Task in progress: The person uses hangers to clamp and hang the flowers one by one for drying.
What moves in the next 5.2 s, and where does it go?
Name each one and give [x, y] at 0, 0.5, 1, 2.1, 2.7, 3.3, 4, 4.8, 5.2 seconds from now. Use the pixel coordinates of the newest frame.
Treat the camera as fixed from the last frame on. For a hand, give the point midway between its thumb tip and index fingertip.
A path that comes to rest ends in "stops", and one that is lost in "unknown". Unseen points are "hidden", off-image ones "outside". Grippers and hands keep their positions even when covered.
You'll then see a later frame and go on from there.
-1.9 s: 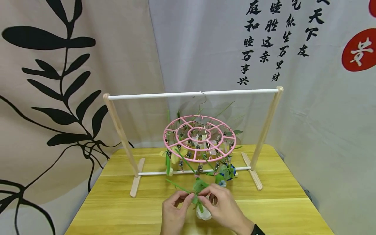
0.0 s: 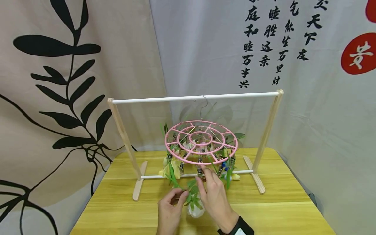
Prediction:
white rose with leafy stem: [194, 198] [200, 197] [202, 198] [206, 198] [206, 190] [206, 191] [205, 187] [203, 184] [203, 184]
yellow tulip with long green leaves: [233, 177] [233, 177] [233, 177] [233, 177] [233, 177] [233, 177] [232, 186] [230, 196] [230, 207]
left hand: [186, 191] [193, 188] [198, 187] [201, 183] [197, 187] [193, 196] [212, 204] [226, 209] [219, 211]
right hand: [196, 171] [196, 174] [196, 173] [197, 173] [208, 178] [236, 178] [228, 181] [238, 196] [242, 203]

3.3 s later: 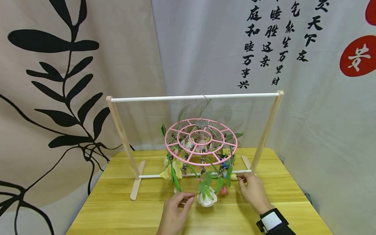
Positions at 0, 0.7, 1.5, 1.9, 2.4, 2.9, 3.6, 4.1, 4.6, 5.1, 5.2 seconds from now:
yellow tulip with long green leaves: [233, 177] [231, 186] [230, 196] [230, 207] [228, 211] [219, 208] [202, 203] [185, 190] [175, 187] [177, 189] [179, 190]
left hand: [193, 196] [212, 204] [226, 209] [218, 211] [208, 214] [201, 208] [187, 194] [189, 199] [182, 195] stops
right hand: [235, 178] [227, 180] [236, 196] [241, 203] [233, 202] [208, 209] [203, 205] [184, 195] [174, 181] [185, 174] [187, 174]

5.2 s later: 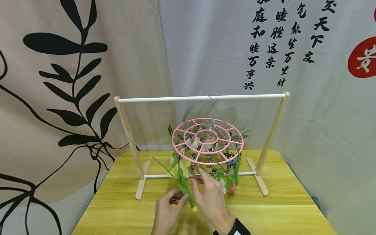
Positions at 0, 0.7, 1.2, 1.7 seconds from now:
yellow tulip with long green leaves: [184, 189] [194, 189] [199, 189] [203, 188]
left hand: [186, 193] [196, 193] [202, 192] [206, 193]
right hand: [192, 174] [200, 173] [202, 175] [205, 174]

